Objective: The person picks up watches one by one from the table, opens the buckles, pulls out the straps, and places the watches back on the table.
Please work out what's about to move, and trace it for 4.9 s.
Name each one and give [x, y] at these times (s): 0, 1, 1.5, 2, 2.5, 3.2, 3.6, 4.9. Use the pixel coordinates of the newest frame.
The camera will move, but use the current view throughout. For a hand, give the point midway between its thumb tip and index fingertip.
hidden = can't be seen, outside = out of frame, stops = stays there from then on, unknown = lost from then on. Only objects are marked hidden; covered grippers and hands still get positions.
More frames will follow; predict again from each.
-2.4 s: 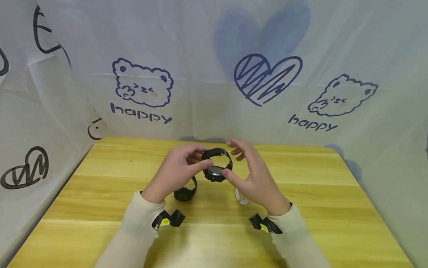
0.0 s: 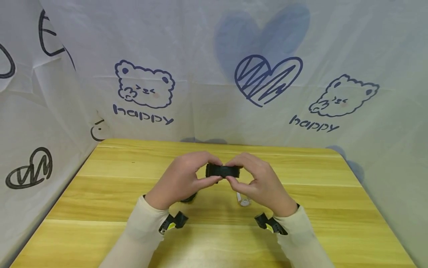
black digital sports watch: [222, 171] [217, 174] [218, 174] [218, 174] [216, 175] [216, 174] [214, 176] [220, 179]

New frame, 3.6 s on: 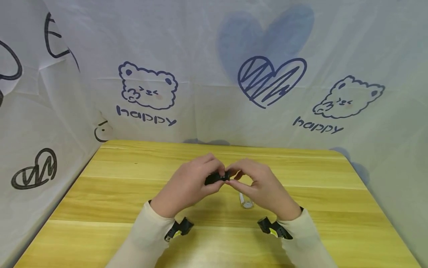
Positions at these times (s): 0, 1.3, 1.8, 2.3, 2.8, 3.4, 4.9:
black digital sports watch: [217, 178] [223, 181] [225, 178] [226, 178] [226, 179] stops

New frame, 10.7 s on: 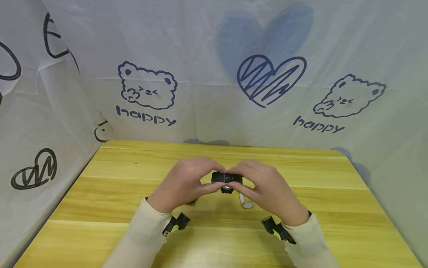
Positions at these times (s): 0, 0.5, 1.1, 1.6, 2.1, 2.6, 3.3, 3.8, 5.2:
black digital sports watch: [227, 182] [227, 182] [226, 181] [229, 182] [229, 183] [229, 184] [229, 183] [227, 184] [231, 171]
left hand: [223, 176] [222, 177] [220, 176] [224, 177] [224, 178] [223, 178] [222, 178] [222, 176] [226, 167]
right hand: [225, 178] [226, 179] [226, 176] [225, 179] [226, 179] [227, 180] [229, 180] [227, 178] [228, 168]

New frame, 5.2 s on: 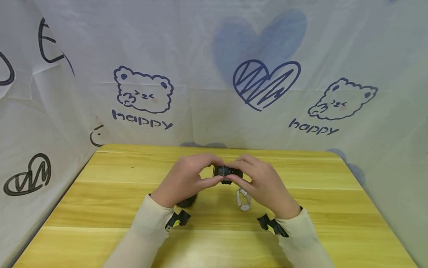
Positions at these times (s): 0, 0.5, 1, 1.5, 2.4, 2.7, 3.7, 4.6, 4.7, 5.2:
black digital sports watch: [227, 174] [228, 177] [227, 179] [228, 180] [220, 196] [217, 199] stops
small white watch: [244, 200] [244, 200] [244, 200] [244, 200] [244, 200] [244, 200] [244, 200] [244, 200] [246, 199] [239, 174]
left hand: [222, 171] [222, 171] [221, 171] [219, 166] [214, 167] [213, 172] [210, 147] [232, 184] [234, 185] [230, 159]
right hand: [224, 171] [225, 173] [226, 173] [232, 168] [224, 169] [220, 173] [245, 161] [246, 191] [246, 192] [240, 171]

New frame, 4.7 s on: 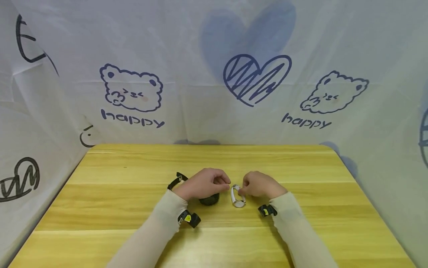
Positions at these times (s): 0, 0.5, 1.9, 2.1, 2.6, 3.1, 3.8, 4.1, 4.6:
small white watch: [238, 197] [230, 172] [220, 165] [220, 166] [220, 168] stops
left hand: [227, 183] [222, 157] [218, 162] [217, 163] [216, 165] stops
right hand: [240, 189] [233, 168] [219, 163] [219, 165] [219, 166] [218, 169] [219, 170] stops

